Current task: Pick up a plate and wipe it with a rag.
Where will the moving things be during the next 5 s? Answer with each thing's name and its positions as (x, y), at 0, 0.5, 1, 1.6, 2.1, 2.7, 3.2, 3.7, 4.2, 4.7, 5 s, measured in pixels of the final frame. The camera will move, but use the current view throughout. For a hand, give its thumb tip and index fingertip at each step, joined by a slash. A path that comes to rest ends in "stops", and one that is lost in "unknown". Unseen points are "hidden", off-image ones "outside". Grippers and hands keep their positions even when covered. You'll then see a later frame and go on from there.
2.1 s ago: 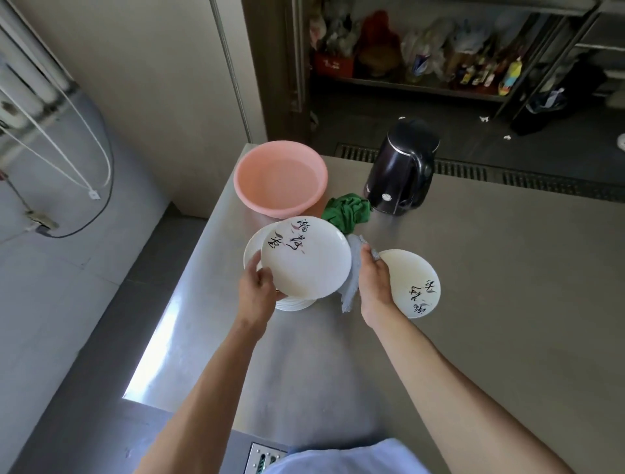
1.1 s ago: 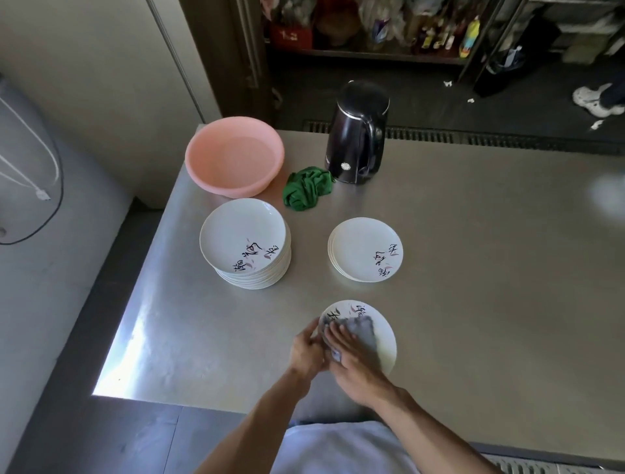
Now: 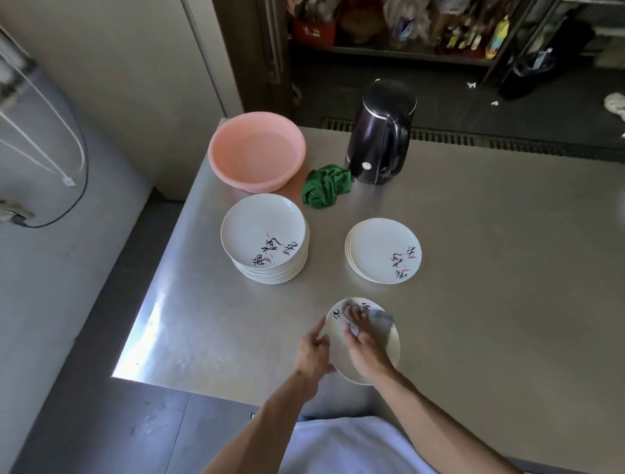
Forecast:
white plate with black calligraphy: (361, 342) (368, 352) (354, 336) (363, 352) (362, 352) (353, 338) (359, 349) (362, 352) (353, 351) (352, 349) (350, 339)
grey rag: (367, 321) (356, 336) (350, 334) (386, 332) (387, 329) (374, 331) (365, 335) (362, 330) (361, 338) (381, 331) (346, 329)
left hand: (326, 339)/(334, 317) (332, 347)/(339, 327) (333, 342)/(331, 336) (333, 353)/(346, 332) (335, 348)/(335, 332) (329, 343)/(331, 335) (332, 348)/(346, 331) (337, 349)/(349, 328) (328, 347)/(322, 348) (326, 347)/(337, 325) (327, 331)/(318, 340)
right hand: (343, 323)/(346, 306) (338, 361)/(335, 330) (331, 355)/(331, 327) (362, 335)/(368, 312) (361, 339)/(368, 312) (355, 344)/(359, 316) (348, 355)/(346, 324) (352, 348)/(347, 317) (349, 358)/(344, 328) (361, 346)/(366, 317) (336, 351)/(331, 323)

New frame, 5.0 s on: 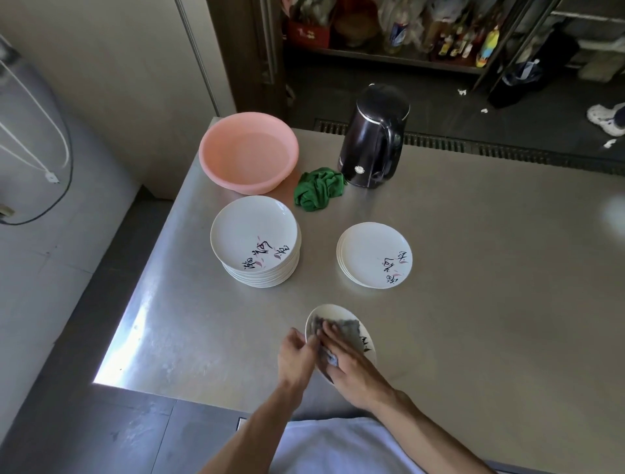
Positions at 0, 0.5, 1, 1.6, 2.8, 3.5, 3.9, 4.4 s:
white plate with black calligraphy: (341, 344) (343, 346) (338, 345) (340, 312) (341, 347) (345, 353) stops
grey rag: (337, 334) (350, 329) (370, 333) (363, 319) (348, 334) (352, 315) (351, 316) (348, 319)
left hand: (317, 336)/(308, 346) (312, 348)/(325, 326) (311, 343)/(310, 330) (306, 315)/(303, 311) (317, 331)/(330, 329) (330, 334)/(341, 329) (331, 338)/(341, 335) (325, 343)/(336, 331)
right hand: (326, 357)/(322, 328) (337, 349)/(337, 320) (351, 347)/(356, 321) (353, 316)/(349, 306) (325, 355)/(329, 321) (349, 319)/(348, 296) (346, 328)/(344, 302) (337, 329)/(331, 306)

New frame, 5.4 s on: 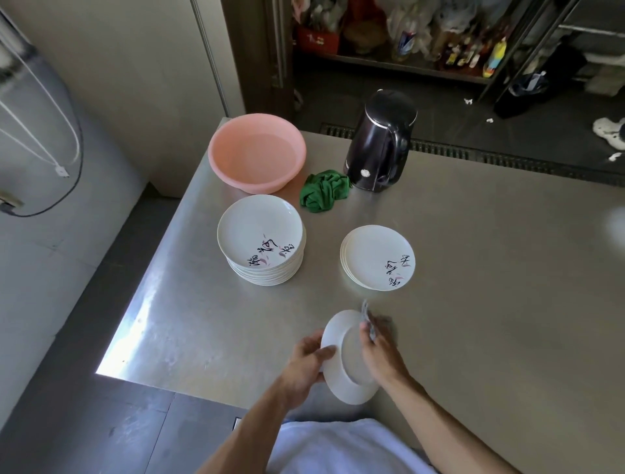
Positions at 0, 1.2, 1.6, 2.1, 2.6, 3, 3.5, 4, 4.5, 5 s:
white plate with black calligraphy: (351, 357) (346, 353) (352, 343) (352, 349) (348, 356) (354, 356) (341, 340) (332, 317) (353, 338) (355, 302)
grey rag: (371, 321) (348, 318) (336, 322) (339, 323) (347, 316) (332, 333) (330, 312) (340, 333) (399, 311) (362, 313)
left hand: (337, 350)/(342, 333) (339, 348)/(338, 338) (340, 342)/(348, 332) (343, 348)/(344, 338) (341, 351)/(343, 337) (345, 355)/(347, 342) (333, 339)/(343, 338) (327, 314)/(339, 318) (314, 323)/(327, 324) (319, 297)/(337, 301)
right hand: (364, 320)/(362, 302) (344, 331)/(344, 304) (333, 341)/(333, 311) (338, 340)/(332, 312) (352, 327)/(340, 305) (336, 349)/(324, 325) (332, 327)/(325, 308) (338, 347)/(341, 314) (395, 311)/(393, 313) (353, 336)/(348, 310)

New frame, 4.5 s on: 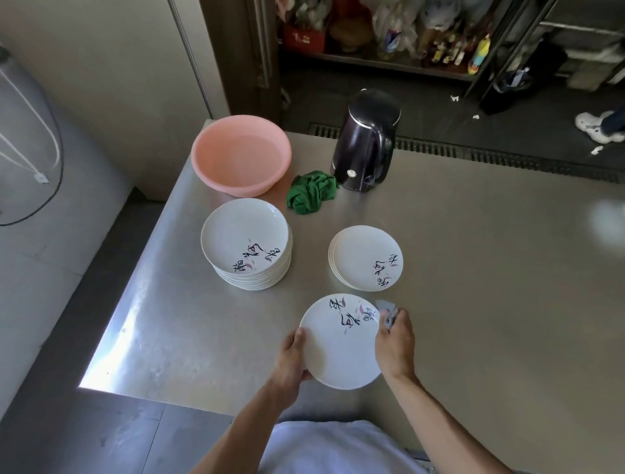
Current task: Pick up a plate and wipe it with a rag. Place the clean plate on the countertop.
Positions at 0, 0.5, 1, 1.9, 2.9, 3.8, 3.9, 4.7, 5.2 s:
white plate with black calligraphy: (342, 341) (342, 305) (350, 268) (372, 258) stops
white plate with black calligraphy: (244, 236) (244, 236) (244, 236) (244, 236) (246, 237) (256, 231) (276, 233) (349, 350) (344, 348)
grey rag: (387, 312) (350, 315) (371, 299) (383, 328) (288, 260) (296, 263) (327, 226) (368, 348) (357, 356)
left hand: (302, 327)/(315, 327) (306, 301)/(324, 304) (316, 271)/(329, 266) (365, 299)/(370, 299) (205, 242)/(215, 246) (223, 234)/(216, 216) (240, 234)/(236, 216) (318, 330)/(324, 317) (309, 330)/(316, 319)
right hand: (383, 312)/(381, 315) (341, 340)/(336, 313) (365, 312)/(358, 292) (388, 310)/(376, 317) (291, 241)/(285, 245) (306, 232)/(294, 242) (324, 226)/(315, 227) (350, 368)/(353, 337) (342, 384)/(337, 355)

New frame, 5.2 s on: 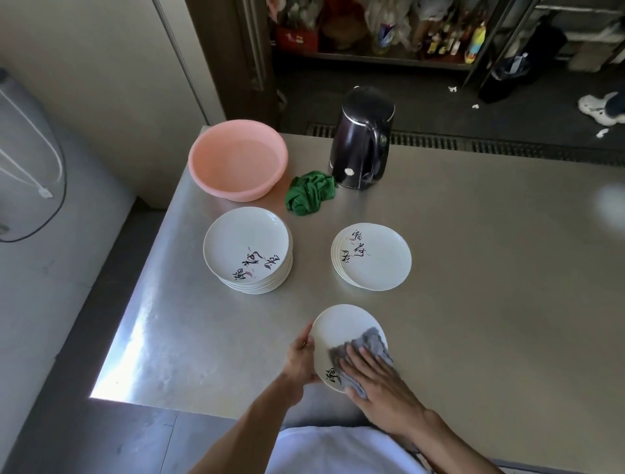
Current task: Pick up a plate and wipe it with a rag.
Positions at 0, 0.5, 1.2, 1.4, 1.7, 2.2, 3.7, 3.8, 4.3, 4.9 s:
white plate with black calligraphy: (349, 348) (347, 354) (345, 342) (350, 351) (351, 350) (354, 355) (354, 359) (352, 361) (341, 359) (345, 356)
grey rag: (361, 356) (366, 334) (337, 333) (357, 327) (368, 325) (336, 334) (330, 338) (335, 338) (361, 334) (325, 336)
left hand: (312, 332)/(319, 320) (313, 339)/(320, 324) (319, 346)/(309, 343) (322, 359)/(323, 329) (321, 362)/(327, 330) (324, 355)/(335, 343) (331, 365)/(336, 350) (326, 368)/(336, 348) (314, 364)/(323, 337) (319, 356)/(312, 348)
right hand: (348, 385)/(342, 355) (341, 351)/(350, 321) (332, 361)/(327, 327) (333, 340)/(337, 316) (347, 332)/(355, 313) (326, 349)/(323, 326) (325, 351)/(317, 331) (329, 351)/(322, 330) (340, 341)/(346, 322) (320, 346)/(313, 328)

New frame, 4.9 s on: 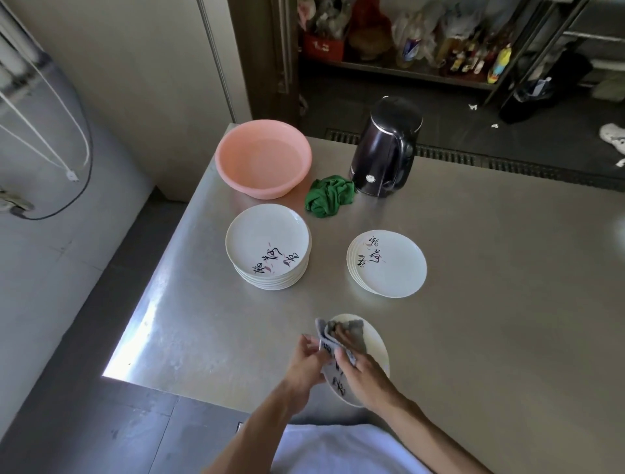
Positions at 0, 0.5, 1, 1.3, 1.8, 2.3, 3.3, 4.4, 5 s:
white plate with black calligraphy: (354, 360) (349, 353) (362, 369) (347, 348) (339, 344) (342, 331) (350, 349) (360, 359) (355, 349)
grey rag: (339, 336) (376, 337) (353, 330) (365, 330) (352, 345) (384, 315) (367, 329) (340, 327) (373, 317)
left hand: (331, 356)/(324, 348) (324, 367)/(335, 345) (333, 365)/(346, 346) (325, 354)/(328, 344) (308, 338)/(302, 321) (304, 324)/(319, 330) (329, 334)/(341, 335) (343, 357)/(347, 344) (342, 353)/(337, 347)
right hand: (333, 346)/(327, 328) (355, 341)/(366, 324) (340, 337)/(342, 320) (346, 333)/(352, 317) (339, 363)/(345, 336) (366, 321)/(367, 314) (352, 337)/(361, 315) (338, 342)/(329, 320) (368, 317)/(367, 303)

